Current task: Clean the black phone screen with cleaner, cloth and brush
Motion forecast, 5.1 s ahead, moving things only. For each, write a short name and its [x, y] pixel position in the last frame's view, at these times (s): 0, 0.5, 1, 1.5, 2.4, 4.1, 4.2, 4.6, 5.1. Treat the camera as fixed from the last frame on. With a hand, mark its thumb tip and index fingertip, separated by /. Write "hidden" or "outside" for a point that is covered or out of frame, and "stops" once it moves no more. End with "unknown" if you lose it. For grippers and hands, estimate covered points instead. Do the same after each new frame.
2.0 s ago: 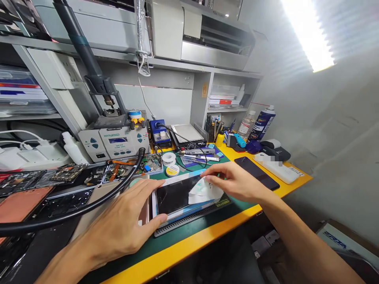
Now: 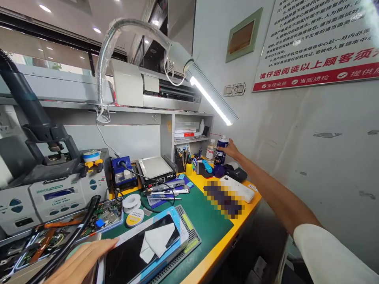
white cleaning cloth: [156, 243] [156, 243] [156, 243] [156, 243] [156, 243] [156, 243] [156, 243] [156, 243] [123, 213]
dark blue spray can with red straw: [221, 152] [221, 152] [265, 136] [252, 283] outside [235, 142] [230, 143] [220, 151] [220, 150]
right hand: [221, 140]/[224, 138] [220, 142]/[223, 138] [250, 123]/[268, 108] [237, 261]/[230, 217] [194, 277]/[177, 243] [234, 129]/[243, 118] [227, 129]/[232, 123] [219, 136]/[221, 135] [220, 139]/[228, 134]

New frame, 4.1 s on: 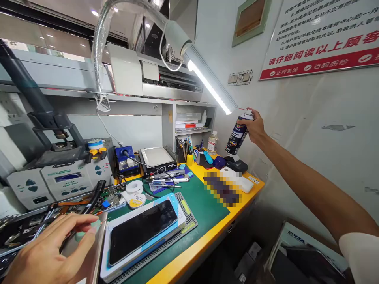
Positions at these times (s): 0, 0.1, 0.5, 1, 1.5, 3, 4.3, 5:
white cleaning cloth: [159, 219] [159, 219] [159, 219] [128, 195] [150, 214] [167, 205] [162, 223] [130, 225]
dark blue spray can with red straw: [239, 133] [233, 134] [223, 142] stops
right hand: [239, 119]/[249, 108] [231, 119]/[237, 113] [223, 127]/[224, 126] [223, 130]/[232, 125] [241, 156]/[238, 150] [165, 235]/[159, 209] [162, 264]/[154, 230] [119, 265]/[123, 230]

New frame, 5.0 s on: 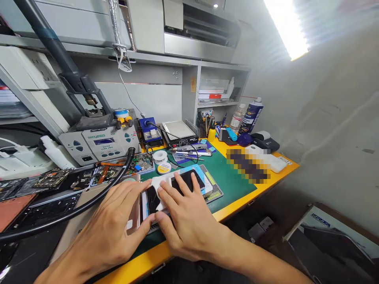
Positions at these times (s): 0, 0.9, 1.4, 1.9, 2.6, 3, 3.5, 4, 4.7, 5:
white cleaning cloth: [161, 188] [199, 183] [180, 183] [141, 195] [149, 205] [157, 208] [194, 181] [151, 201] [198, 178] [198, 179]
left hand: [148, 214]/[152, 185] [150, 214]/[152, 184] [151, 212]/[150, 183] [140, 214]/[143, 177] [143, 221]/[153, 184] [152, 220]/[155, 185] [153, 213]/[154, 183] [145, 215]/[154, 186] [153, 212]/[154, 183] [152, 212]/[154, 182]
right hand: [156, 218]/[155, 191] [202, 209]/[196, 184] [172, 197]/[175, 174] [129, 232]/[133, 195] [150, 259]/[145, 215] [161, 261]/[156, 221] [205, 208]/[194, 186] [153, 252]/[148, 212] [208, 203]/[199, 182] [205, 206]/[198, 183]

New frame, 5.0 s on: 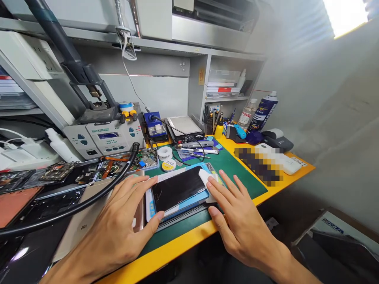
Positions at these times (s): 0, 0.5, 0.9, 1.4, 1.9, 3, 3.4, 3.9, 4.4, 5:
white cleaning cloth: [205, 179] [200, 169] [202, 172] [205, 179] [199, 173] [151, 188] [148, 195] [157, 184] [170, 179] [149, 194]
left hand: [155, 211]/[158, 181] [158, 209]/[157, 181] [157, 208]/[157, 181] [159, 208]/[157, 180] [159, 210]/[155, 178] [145, 211]/[149, 173] [152, 206]/[150, 173] [154, 207]/[151, 176] [158, 210]/[154, 182] [155, 210]/[151, 178]
right hand: [212, 209]/[205, 183] [201, 189]/[196, 173] [201, 192]/[197, 172] [211, 203]/[201, 183] [206, 198]/[199, 176] [142, 222]/[143, 187] [142, 241]/[142, 202] [154, 213]/[153, 186] [171, 204]/[167, 183] [154, 223]/[148, 203]

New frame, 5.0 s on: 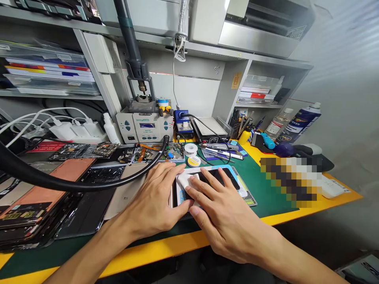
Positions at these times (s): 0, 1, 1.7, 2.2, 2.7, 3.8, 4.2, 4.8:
white cleaning cloth: [185, 182] [193, 188] [183, 183] [183, 175] [182, 175] [204, 189] [209, 185] [189, 171]
left hand: [187, 198]/[185, 169] [189, 199]/[184, 168] [184, 199]/[186, 167] [171, 182]/[176, 160] [168, 181]/[177, 160] [168, 179]/[179, 163] [189, 198]/[185, 168] [183, 194]/[184, 166]
right hand: [192, 208]/[182, 190] [201, 211]/[191, 192] [191, 195]/[182, 186] [197, 186]/[185, 176] [192, 190]/[182, 182] [220, 213]/[205, 192] [222, 208]/[208, 188] [188, 190]/[183, 171]

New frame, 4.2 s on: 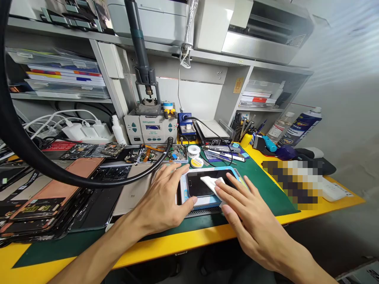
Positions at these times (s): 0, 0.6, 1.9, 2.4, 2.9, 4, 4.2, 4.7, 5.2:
white cleaning cloth: [212, 185] [193, 171] [230, 173] [232, 179] [216, 185] [236, 182] [234, 180] [199, 179] [227, 172]
right hand: [224, 207]/[211, 188] [192, 189]/[187, 171] [234, 189]/[226, 173] [241, 205]/[231, 182] [222, 218]/[214, 190] [248, 207]/[238, 185] [240, 205]/[231, 184] [196, 208]/[193, 184] [232, 191]/[224, 175]

